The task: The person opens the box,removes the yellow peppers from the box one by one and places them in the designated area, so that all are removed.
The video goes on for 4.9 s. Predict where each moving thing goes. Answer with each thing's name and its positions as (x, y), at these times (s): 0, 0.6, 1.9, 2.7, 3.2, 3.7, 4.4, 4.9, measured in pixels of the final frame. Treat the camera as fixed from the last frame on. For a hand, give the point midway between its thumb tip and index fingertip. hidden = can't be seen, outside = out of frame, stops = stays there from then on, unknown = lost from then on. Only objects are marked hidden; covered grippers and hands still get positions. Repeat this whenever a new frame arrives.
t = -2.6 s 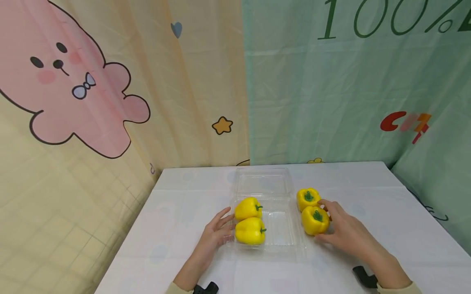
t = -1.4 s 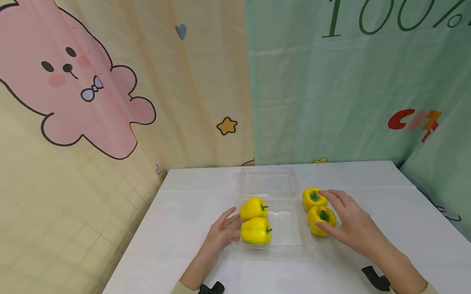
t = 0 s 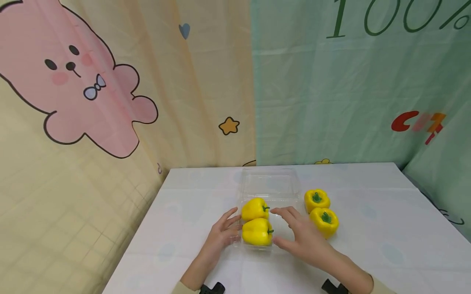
yellow bell pepper: (257, 232) (256, 232) (258, 232) (259, 231) (259, 230) (261, 230) (264, 227) (266, 225)
right hand: (271, 226) (260, 232) (260, 234) (261, 230) (261, 230) (261, 230) (263, 228) (264, 224)

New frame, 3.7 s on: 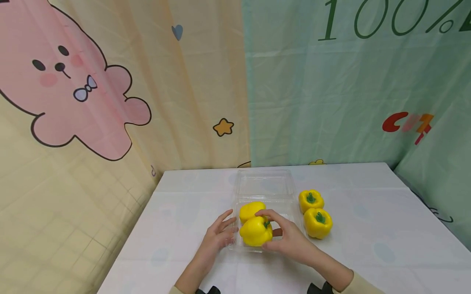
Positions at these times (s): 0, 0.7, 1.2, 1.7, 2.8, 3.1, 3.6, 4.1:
yellow bell pepper: (256, 231) (259, 229) (261, 226) (268, 215) (291, 194) (299, 187) (310, 181) (319, 177)
right hand: (257, 231) (258, 229) (259, 225) (268, 212) (292, 193) (302, 187) (313, 180) (323, 176)

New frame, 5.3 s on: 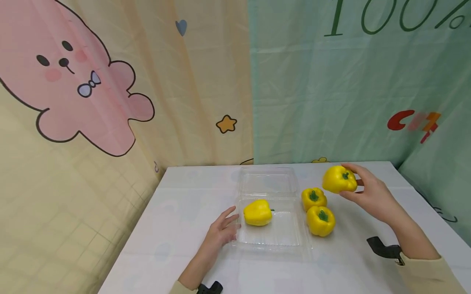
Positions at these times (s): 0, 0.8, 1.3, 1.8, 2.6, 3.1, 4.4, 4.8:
yellow bell pepper: (339, 180) (341, 193) (339, 197) stops
right hand: (342, 180) (342, 193) (340, 197) (334, 200) (333, 199) (333, 200) (332, 189) (327, 187)

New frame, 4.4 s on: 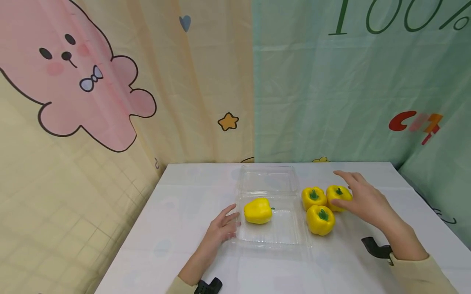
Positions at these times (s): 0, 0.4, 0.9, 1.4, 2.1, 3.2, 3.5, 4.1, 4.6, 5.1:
right hand: (333, 189) (328, 186) (316, 184) (296, 191) (274, 208) (267, 218) (265, 217) (259, 216) stops

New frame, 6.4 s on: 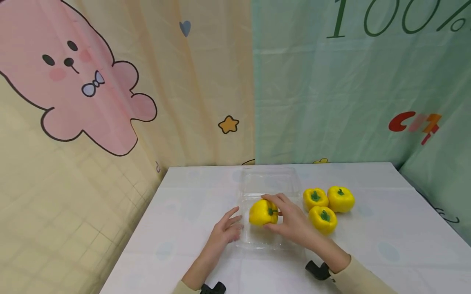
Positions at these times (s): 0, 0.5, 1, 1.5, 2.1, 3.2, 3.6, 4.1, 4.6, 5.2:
yellow bell pepper: (263, 213) (263, 210) (265, 206) (268, 203) (274, 196) (302, 188) (311, 186) (323, 187) (336, 191) (347, 198)
right hand: (261, 213) (261, 210) (263, 207) (266, 204) (274, 197) (303, 188) (314, 187) (326, 188) (337, 193) (349, 199)

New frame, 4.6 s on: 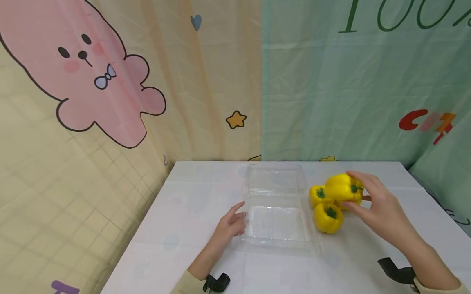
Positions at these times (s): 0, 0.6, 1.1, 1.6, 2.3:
yellow bell pepper: (343, 189) (354, 196) (362, 202) (359, 214) (357, 215)
right hand: (344, 190) (356, 196) (363, 204) (357, 216) (354, 217)

